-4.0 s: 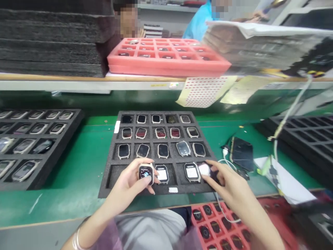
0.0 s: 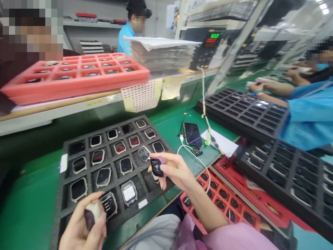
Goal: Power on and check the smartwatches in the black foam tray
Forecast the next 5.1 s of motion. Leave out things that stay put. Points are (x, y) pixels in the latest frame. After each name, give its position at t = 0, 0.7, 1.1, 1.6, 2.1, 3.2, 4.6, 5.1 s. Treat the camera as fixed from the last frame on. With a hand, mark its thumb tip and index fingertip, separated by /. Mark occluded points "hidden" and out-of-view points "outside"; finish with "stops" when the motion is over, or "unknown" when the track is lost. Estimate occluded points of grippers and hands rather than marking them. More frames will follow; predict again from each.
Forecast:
silver smartwatch: hidden (116, 194) (116, 197) (109, 200) (107, 202) (73, 220) outside outside
purple smartwatch: (157, 167) (142, 174) (137, 182) (154, 177) (164, 161) (175, 185) stops
silver smartwatch: (158, 147) (158, 147) (158, 147) (158, 147) (158, 147) (159, 143) (124, 156) (125, 156)
silver smartwatch: (79, 189) (79, 189) (79, 189) (79, 189) (79, 189) (79, 189) (102, 162) (102, 166)
right hand: (161, 166)/(151, 154) (142, 173)/(134, 155) (132, 184)/(127, 165) (151, 188)/(143, 164) (164, 157)/(156, 144) (150, 148)/(155, 144) (120, 156)/(111, 145) (121, 158)/(112, 149)

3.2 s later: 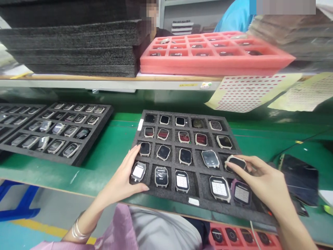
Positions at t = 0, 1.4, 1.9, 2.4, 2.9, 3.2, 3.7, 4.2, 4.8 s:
silver smartwatch: (138, 172) (131, 188) stops
silver smartwatch: (236, 163) (197, 153) (198, 154) (197, 158) (196, 159) (199, 160) (200, 158) (198, 159) (197, 156)
silver smartwatch: (145, 149) (173, 146) (170, 148) (170, 152) (168, 154) (167, 155) (168, 151) (169, 150) (174, 155)
left hand: (149, 186)/(140, 148) (184, 147)/(183, 142) (179, 152)/(182, 140) (178, 155)/(183, 146) (182, 159)/(181, 147) (183, 160)/(179, 147) (179, 154)/(181, 143) (181, 155)/(182, 142) (175, 151)/(181, 144)
right hand: (227, 163)/(233, 161) (206, 153)/(192, 136) (206, 156)/(192, 140) (203, 159)/(189, 145) (207, 168)/(191, 149) (209, 171)/(192, 150) (207, 163)/(194, 146) (205, 162)/(191, 144) (200, 154)/(191, 137)

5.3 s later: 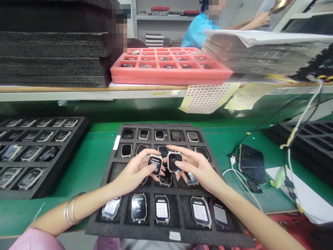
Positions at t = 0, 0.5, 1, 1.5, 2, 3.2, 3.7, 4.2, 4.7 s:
silver smartwatch: (155, 165) (153, 165) (141, 161) (147, 166) (146, 164) (145, 163) (150, 161) (152, 162) (151, 164)
left hand: (157, 164)/(161, 154) (156, 162)/(159, 155) (152, 169)/(151, 150) (153, 172)/(158, 159) (152, 170)/(158, 157) (151, 169)/(155, 156) (156, 166)/(157, 148) (152, 162)/(159, 151) (155, 166)/(158, 154)
right hand: (174, 161)/(167, 145) (178, 156)/(169, 143) (175, 164)/(166, 150) (175, 167)/(166, 153) (175, 168)/(165, 155) (175, 170)/(165, 155) (177, 162)/(166, 148) (176, 161)/(167, 146) (174, 166)/(168, 147)

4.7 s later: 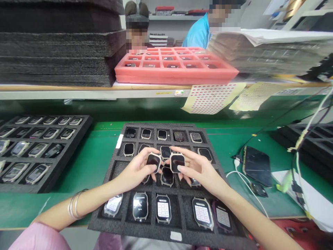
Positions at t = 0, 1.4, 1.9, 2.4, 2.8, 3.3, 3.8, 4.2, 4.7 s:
silver smartwatch: (177, 163) (203, 188) (218, 200) (201, 181) (185, 170) (181, 170) (179, 166) (179, 167) (192, 172)
silver smartwatch: (153, 163) hidden hidden (148, 172) (149, 167) (152, 164) (156, 165) stops
right hand: (177, 166)/(170, 147) (186, 193)/(167, 166) (193, 198)/(171, 164) (186, 186)/(169, 161) (180, 174)/(169, 157) (181, 167)/(169, 152) (177, 164)/(169, 148) (176, 163)/(168, 149) (189, 181)/(183, 157)

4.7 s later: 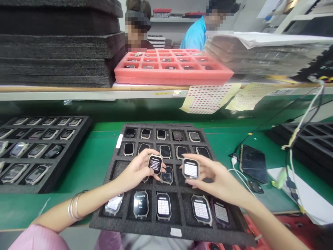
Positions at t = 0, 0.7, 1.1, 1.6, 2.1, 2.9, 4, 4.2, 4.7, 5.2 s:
silver smartwatch: (191, 169) hidden hidden hidden (212, 170) stops
silver smartwatch: (155, 165) (154, 168) (151, 163) (148, 161) (148, 165) (148, 166) (146, 165) (145, 162) (148, 160) (154, 162)
silver smartwatch: (192, 179) (192, 179) (185, 173) (171, 157) (173, 166) (171, 168) (171, 168) (172, 167) (171, 166) (174, 163)
left hand: (157, 168)/(160, 154) (159, 164)/(160, 158) (160, 170)/(158, 153) (157, 168)/(155, 151) (157, 170)/(157, 156) (154, 172)/(157, 159) (152, 169)/(155, 159) (151, 166)/(154, 156) (157, 166)/(156, 151) (153, 161)/(159, 149)
right hand: (188, 178)/(182, 155) (189, 168)/(190, 167) (183, 171)/(181, 159) (174, 156)/(165, 146) (178, 167)/(164, 154) (174, 172)/(162, 158) (172, 172)/(162, 161) (172, 171)/(163, 160) (174, 168)/(164, 152) (174, 163)/(166, 149)

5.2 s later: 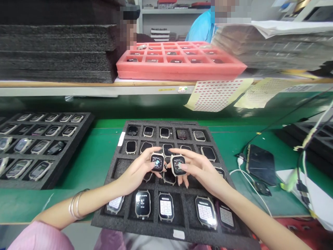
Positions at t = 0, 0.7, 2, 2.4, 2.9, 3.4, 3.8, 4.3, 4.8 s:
silver smartwatch: (157, 162) (156, 163) (127, 171) (126, 170) (123, 169) stops
silver smartwatch: (178, 165) (178, 166) hidden (188, 181) stops
silver smartwatch: (169, 176) (169, 176) (182, 168) (169, 152) (173, 156) (172, 158) (171, 159) stops
silver smartwatch: (148, 176) (148, 176) (148, 176) (147, 172) (150, 160) (153, 158) (151, 161) stops
left hand: (156, 161)/(163, 148) (156, 165)/(163, 150) (131, 178)/(136, 161) (150, 172)/(146, 169) (156, 151)/(156, 154) (160, 161)/(162, 152) (159, 164)/(162, 151) (158, 167)/(163, 155) (159, 167)/(161, 152)
right hand: (178, 163)/(170, 148) (177, 179)/(170, 149) (172, 167)/(173, 169) (173, 149)/(165, 138) (179, 154)/(168, 141) (178, 158)/(168, 145) (177, 158)/(167, 145) (175, 159)/(166, 147) (175, 160)/(165, 148)

